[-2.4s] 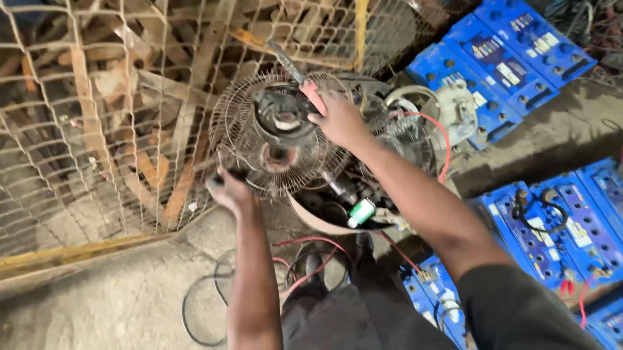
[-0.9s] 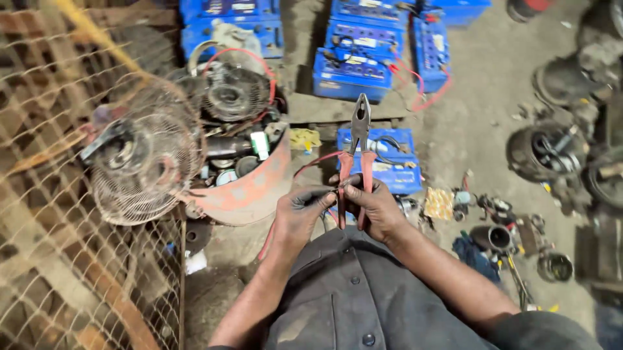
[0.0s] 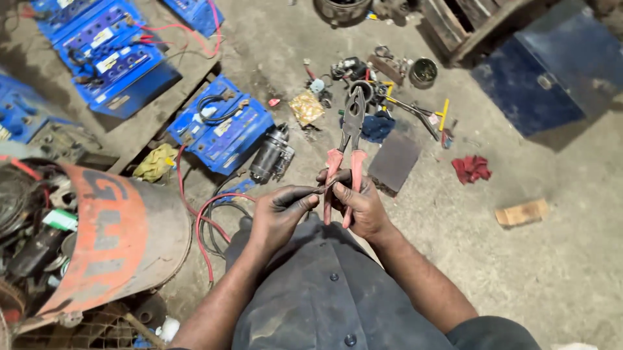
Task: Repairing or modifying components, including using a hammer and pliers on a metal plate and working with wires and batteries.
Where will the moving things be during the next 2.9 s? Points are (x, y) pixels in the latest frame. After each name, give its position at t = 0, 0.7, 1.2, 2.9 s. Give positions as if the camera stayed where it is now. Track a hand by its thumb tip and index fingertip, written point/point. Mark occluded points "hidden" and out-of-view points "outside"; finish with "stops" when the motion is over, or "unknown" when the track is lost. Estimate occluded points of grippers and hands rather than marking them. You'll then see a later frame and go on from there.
red-handled pliers: (348, 151) (433, 181) (462, 223) (432, 133)
short thin bent wire: (324, 188) (369, 208) (382, 162) hidden
left hand: (315, 199)/(315, 193) (380, 195)/(384, 195) (380, 166)/(380, 168) (432, 111)/(433, 114)
right hand: (337, 187)/(329, 182) (407, 191)/(406, 188) (456, 237)/(456, 242) unknown

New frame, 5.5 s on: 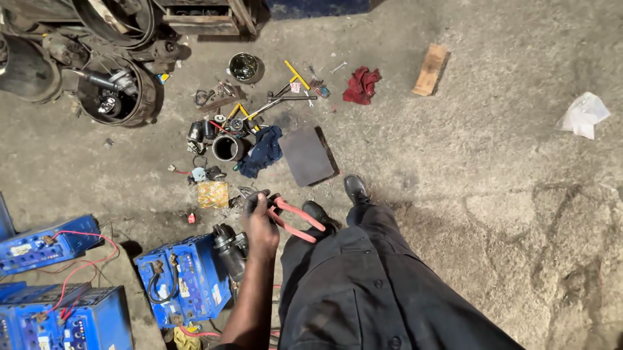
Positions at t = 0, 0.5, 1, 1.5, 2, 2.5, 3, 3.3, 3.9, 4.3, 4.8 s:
red-handled pliers: (279, 209) (280, 205) (283, 204) (322, 195) (353, 139) (352, 124) stops
metal ball-peen hammer: (292, 98) (292, 98) (292, 98) (292, 98) (292, 98) (292, 98) (290, 98) (289, 97) (314, 88) (301, 129) (301, 166)
short thin bent wire: hidden hidden hidden hidden hidden (294, 149) (296, 152) (302, 156) (300, 155) (284, 162) (285, 162)
left hand: (260, 196)/(264, 194) (262, 193)/(265, 191) (264, 191)/(267, 190) (306, 180)/(307, 179) (302, 164)/(303, 164) (293, 154)/(294, 153) (299, 156)/(300, 157) (303, 158)/(304, 159) (301, 157)/(303, 158) (285, 166)/(285, 166) (286, 166)/(285, 165)

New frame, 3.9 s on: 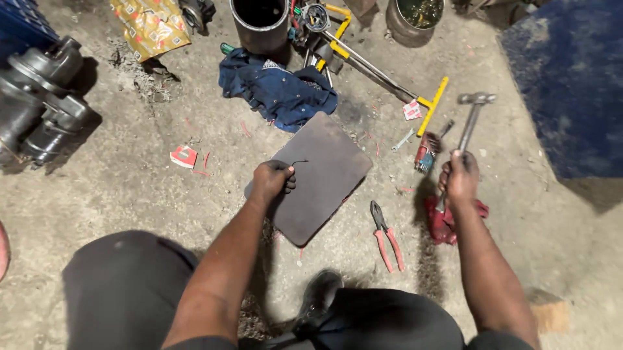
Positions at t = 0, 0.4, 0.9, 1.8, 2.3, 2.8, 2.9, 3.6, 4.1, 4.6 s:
metal ball-peen hammer: (463, 144) (380, 149) (279, 184) (270, 172) (264, 175) (265, 174) (266, 178) (270, 182) (268, 180) (267, 177)
short thin bent wire: (297, 162) (269, 137) (271, 138) (268, 138) (267, 138) (267, 137) (268, 136) (274, 142) stops
left hand: (293, 167)/(293, 171) (263, 141)/(263, 140) (262, 143)/(264, 139) (255, 141)/(257, 137) (255, 140)/(256, 138) (254, 141)/(257, 138) (254, 141)/(257, 138) (261, 148)/(265, 144) (260, 149)/(265, 146) (254, 147)/(262, 143)
right hand: (455, 152)/(453, 154) (385, 156)/(381, 158) (298, 192)/(294, 189) (287, 185)/(297, 176) (285, 178)/(299, 167) (283, 184)/(297, 173) (286, 184)/(300, 173) (287, 187)/(297, 179) stops

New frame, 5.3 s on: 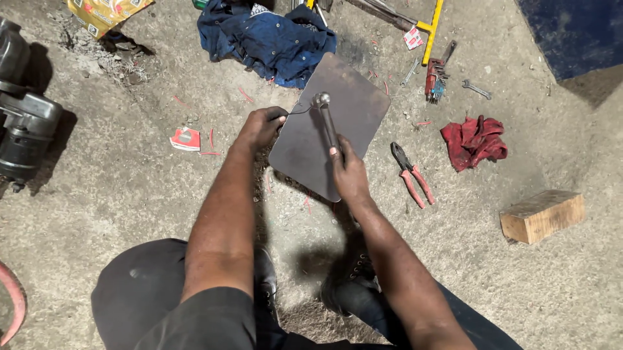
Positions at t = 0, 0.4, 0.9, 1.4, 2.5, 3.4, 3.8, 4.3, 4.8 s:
metal ball-peen hammer: (332, 142) (323, 144) (323, 142) (323, 143) (333, 132) (325, 138) (333, 133) (330, 130) (328, 135)
right hand: (333, 148)/(341, 133) (324, 148)/(330, 134) (324, 145)/(330, 129) (324, 148)/(331, 132) (328, 142)/(338, 120) (326, 143)/(334, 123) (332, 140)/(341, 120) (332, 134)/(340, 116) (329, 135)/(339, 118)

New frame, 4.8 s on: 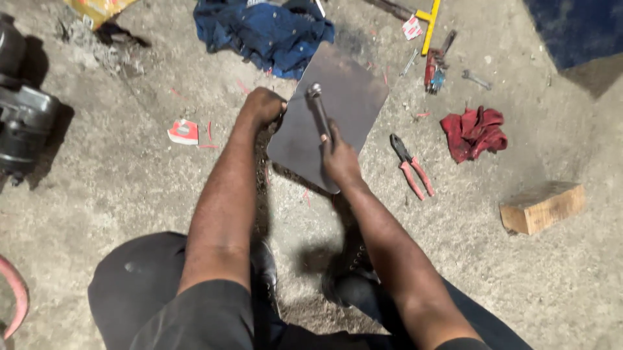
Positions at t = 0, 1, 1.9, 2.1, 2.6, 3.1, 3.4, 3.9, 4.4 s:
metal ball-peen hammer: (325, 132) (323, 136) (322, 142) (330, 134) (339, 111) (353, 124) (346, 123) (340, 139) (339, 141)
short thin bent wire: (297, 99) (294, 107) (296, 105) (298, 104) (322, 119) (327, 128) (317, 119) (305, 111) (305, 111)
left hand: (283, 109)/(279, 115) (281, 109)/(279, 110) (281, 108)/(285, 102) (283, 107)/(283, 103) (318, 119)/(312, 113) (325, 136)/(322, 136) (311, 122)/(307, 119) (285, 114)/(288, 112) (287, 114)/(286, 109)
right hand: (327, 132)/(336, 115) (321, 139)/(329, 122) (323, 148)/(329, 130) (330, 139)/(340, 116) (325, 132)/(330, 116) (332, 119)/(332, 119) (328, 118)/(330, 114) (342, 144)/(348, 126) (340, 145)/(346, 123)

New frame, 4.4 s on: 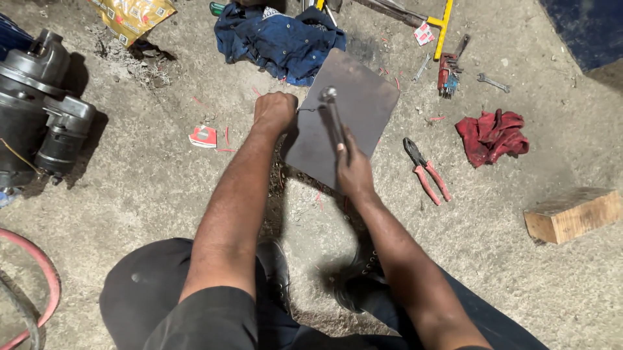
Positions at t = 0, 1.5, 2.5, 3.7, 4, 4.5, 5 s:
metal ball-peen hammer: (340, 139) (339, 143) (340, 139) (338, 149) (335, 147) (330, 147) (334, 145)
right hand: (341, 144)/(348, 121) (337, 151)/(345, 127) (338, 150)/(346, 126) (337, 156)/(346, 137) (335, 155)/(343, 134) (330, 154)/(337, 131) (333, 152)/(341, 128)

